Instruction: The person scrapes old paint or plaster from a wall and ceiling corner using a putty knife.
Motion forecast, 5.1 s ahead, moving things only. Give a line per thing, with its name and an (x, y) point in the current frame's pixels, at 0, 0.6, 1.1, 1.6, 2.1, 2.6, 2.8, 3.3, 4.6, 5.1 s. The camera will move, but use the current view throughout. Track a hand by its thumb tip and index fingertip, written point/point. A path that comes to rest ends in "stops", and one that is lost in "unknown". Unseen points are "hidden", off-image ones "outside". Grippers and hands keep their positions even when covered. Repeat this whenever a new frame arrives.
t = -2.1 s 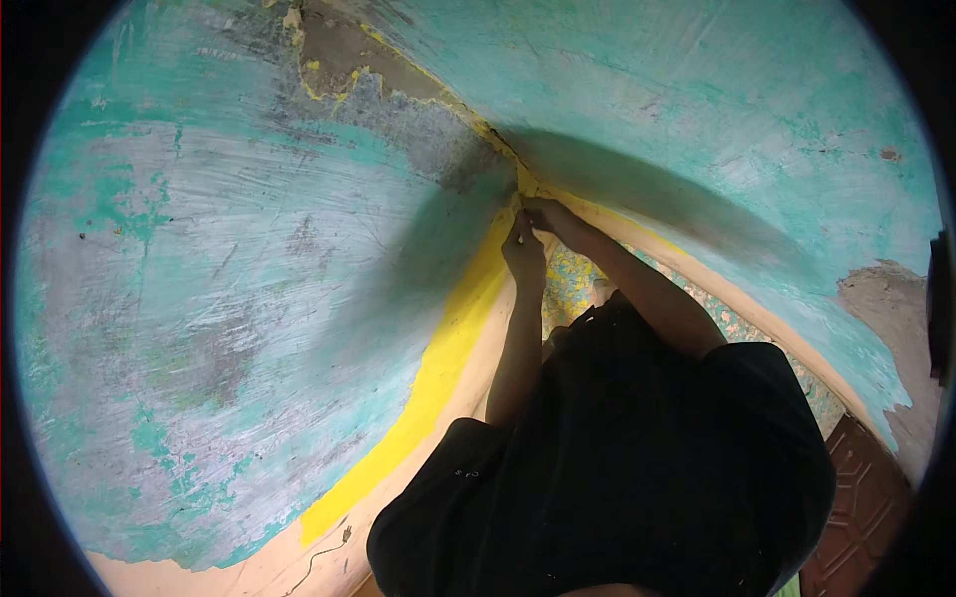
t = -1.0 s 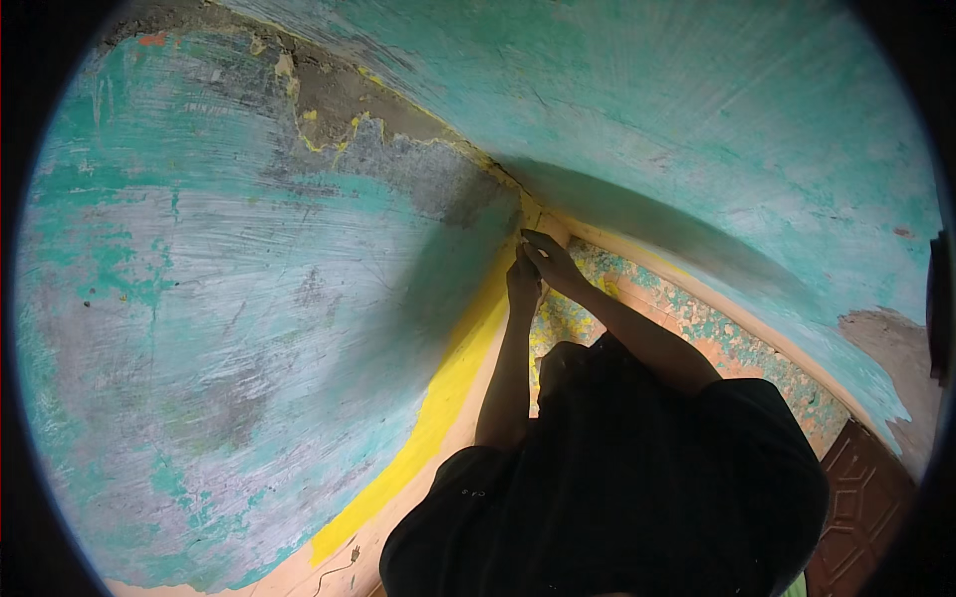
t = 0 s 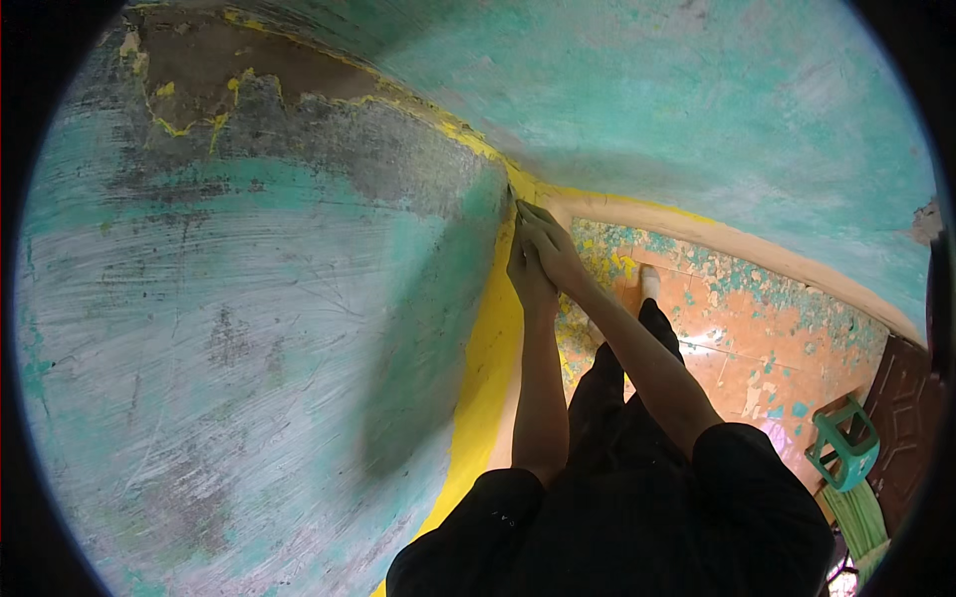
left hand: (527, 237)/(530, 220) (532, 231)/(530, 215) (538, 218)/(538, 203) (537, 223)/(540, 211) (531, 221)/(533, 206) (536, 214)/(535, 199) (533, 221)/(533, 202) (532, 233)/(533, 215) (542, 224)/(542, 207) (540, 225)/(543, 209)
right hand: (530, 230)/(520, 208) (538, 221)/(526, 202) (537, 219)/(525, 205) (535, 212)/(523, 213) (534, 207)/(521, 197) (540, 204)/(526, 193) (538, 207)/(523, 194) (534, 219)/(522, 205) (536, 205)/(526, 202) (536, 201)/(525, 201)

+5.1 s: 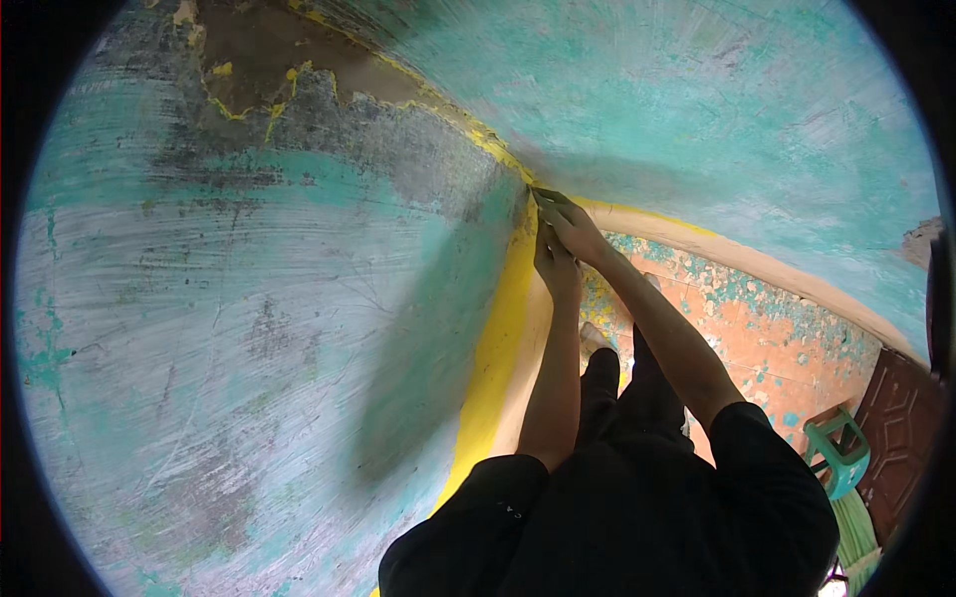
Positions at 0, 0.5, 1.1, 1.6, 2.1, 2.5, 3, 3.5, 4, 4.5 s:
green-handled putty knife: (536, 204) (534, 211) (546, 231) (572, 220) (559, 212) (556, 207) (547, 212) (560, 220) (558, 217) (549, 220)
left hand: (548, 230)/(551, 215) (546, 227)/(553, 213) (547, 244)/(561, 244) (552, 210)/(554, 216) (542, 205)/(542, 207) (536, 200)/(536, 204) (536, 204)/(533, 206) stops
right hand: (546, 207)/(534, 207) (542, 214)/(532, 207) (556, 229)/(547, 238) (588, 220)/(590, 246) (570, 216)/(572, 231) (563, 207)/(565, 223) (563, 216)/(564, 233) (577, 214)/(576, 235) (579, 213)/(585, 233) (578, 220)/(578, 237)

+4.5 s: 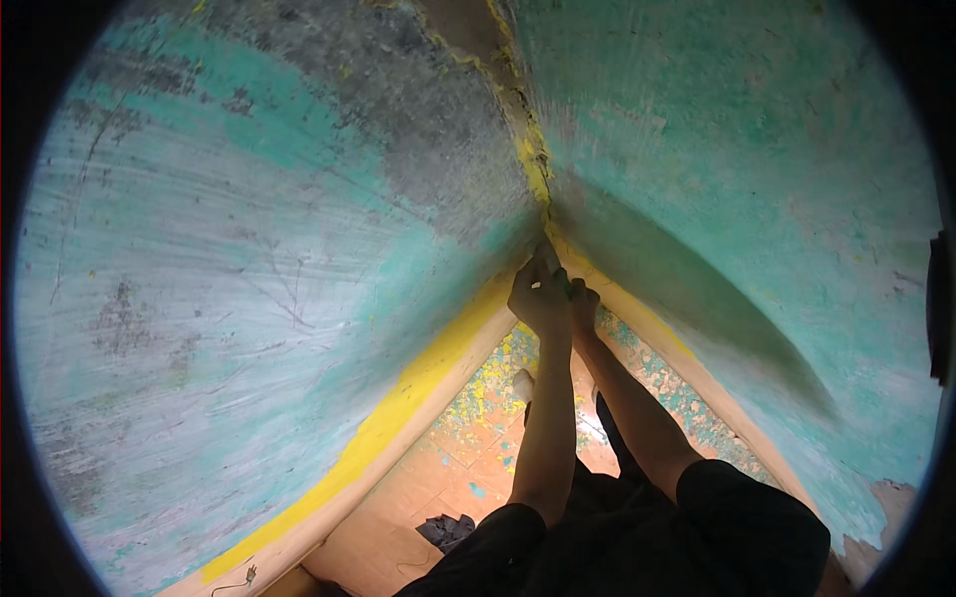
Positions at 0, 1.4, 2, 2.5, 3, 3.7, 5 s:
green-handled putty knife: (553, 264) (568, 256) (556, 256) (565, 252) (562, 251) (555, 262) (561, 246)
left hand: (552, 251)/(548, 249) (551, 240)/(546, 241) (546, 246)/(544, 246) (557, 246)/(556, 248) (552, 247)/(547, 244) (542, 248)/(537, 244) (541, 210)/(543, 234)
right hand: (579, 277)/(571, 293) (577, 266)/(571, 280) (581, 271)/(568, 287) (577, 266)/(570, 282) (572, 265)/(568, 284) (569, 272)/(564, 290) (589, 256)/(573, 285)

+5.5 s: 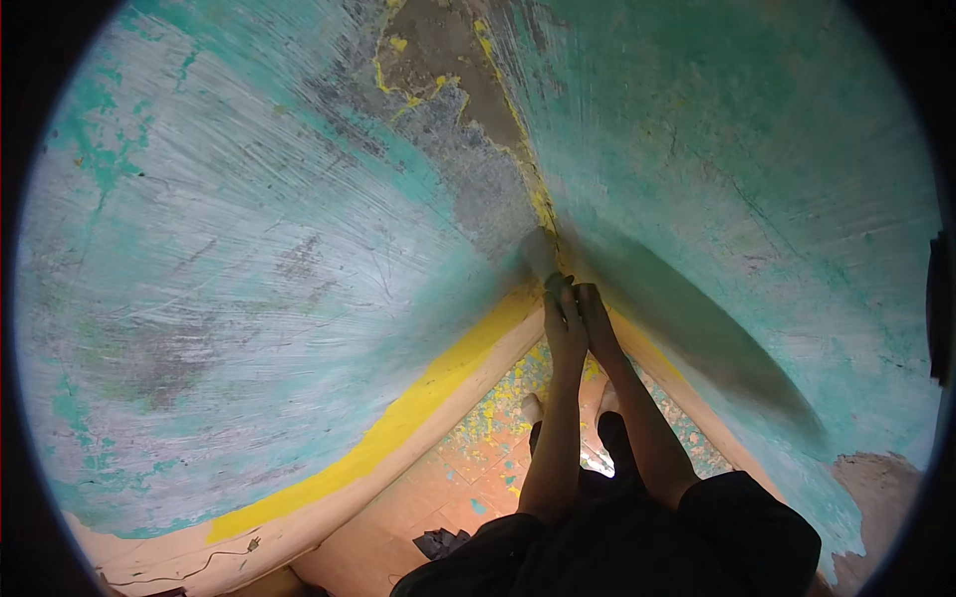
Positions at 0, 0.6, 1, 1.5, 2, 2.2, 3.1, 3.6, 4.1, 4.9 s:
green-handled putty knife: (550, 273) (558, 271) (558, 271) (548, 272) (547, 271) (550, 272) (542, 270) (535, 260) (539, 257) (540, 265)
left hand: (568, 290)/(568, 285) (570, 284)/(574, 284) (566, 285)/(569, 285) (560, 285)/(565, 286) (557, 281)/(559, 282) (559, 283)/(562, 286) (550, 283)/(539, 273) (547, 270)/(542, 271) (552, 264)/(545, 266) (556, 272)/(557, 278)
right hand: (577, 293)/(569, 288) (635, 323)/(617, 328) (638, 324)/(621, 331) (639, 322)/(621, 331) (609, 307)/(603, 284) (618, 311)/(614, 287) (616, 344)/(700, 335) (628, 319)/(699, 326) (620, 319)/(691, 330) (620, 324)/(690, 324)

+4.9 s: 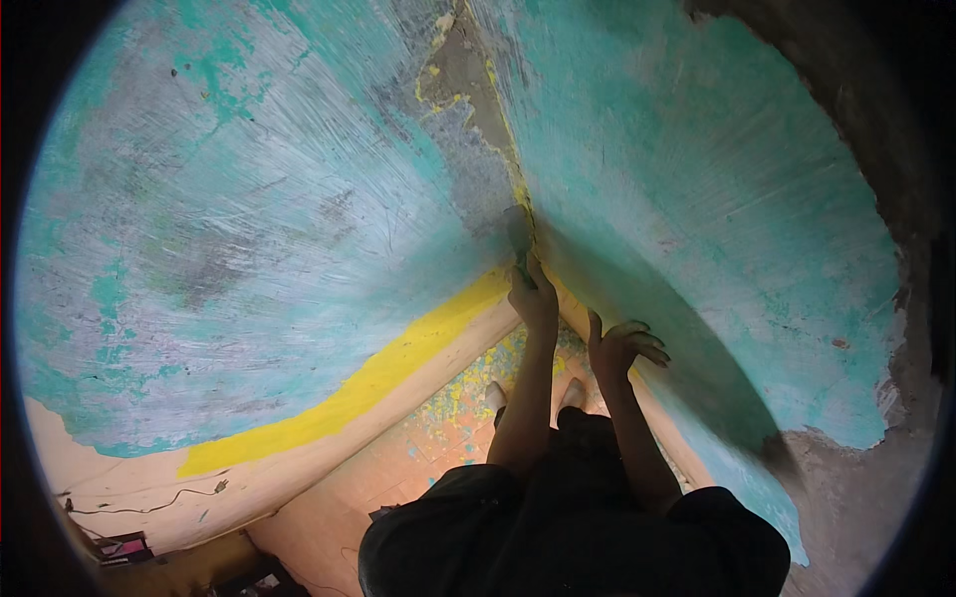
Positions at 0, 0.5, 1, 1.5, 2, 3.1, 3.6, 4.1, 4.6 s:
green-handled putty knife: (521, 251) (522, 251) (518, 236) (509, 232) (513, 231) (513, 234) (496, 248) (448, 313) (507, 283)
left hand: (533, 258)/(534, 265) (531, 259)/(530, 267) (519, 275)/(523, 262) (508, 269)/(509, 247) (510, 264)/(510, 247) (515, 264)/(516, 246) (487, 267)/(492, 257) (446, 335)/(449, 320) (504, 299)/(507, 290)
right hand: (586, 315)/(648, 323) (557, 336)/(596, 314) (515, 256)/(514, 228) (514, 247)/(508, 223) (520, 240)/(512, 218) (523, 227)/(520, 216) (507, 246)/(504, 230) (456, 310)/(443, 313) (518, 268)/(503, 263)

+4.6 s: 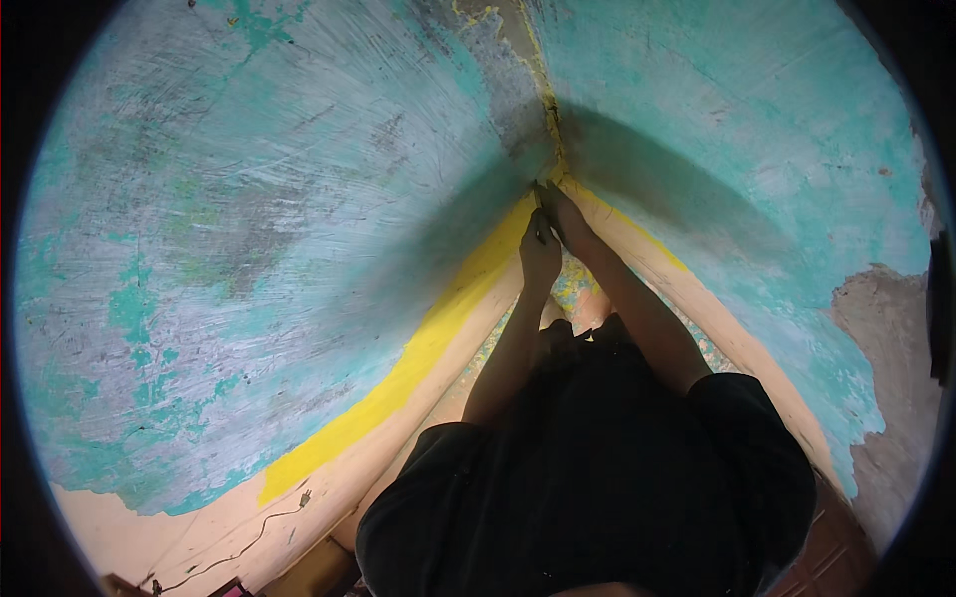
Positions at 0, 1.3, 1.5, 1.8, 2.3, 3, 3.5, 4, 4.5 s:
green-handled putty knife: (539, 206) (517, 223) (513, 229) (543, 209) (550, 192) (528, 219) (551, 195) (561, 188) (559, 190)
left hand: (542, 221)/(541, 213) (529, 229)/(527, 222) (515, 236)/(514, 230) (531, 220)/(530, 215) (546, 204)/(548, 201) (541, 222)/(541, 213) (553, 201)/(552, 194) (566, 194)/(565, 192) (566, 199)/(567, 197)
right hand: (546, 189)/(528, 189) (534, 209)/(522, 214) (524, 216)/(512, 218) (530, 204)/(523, 210) (550, 182)/(541, 190) (542, 202)/(536, 210) (554, 185)/(553, 195) (564, 177)/(562, 185) (566, 176)/(560, 183)

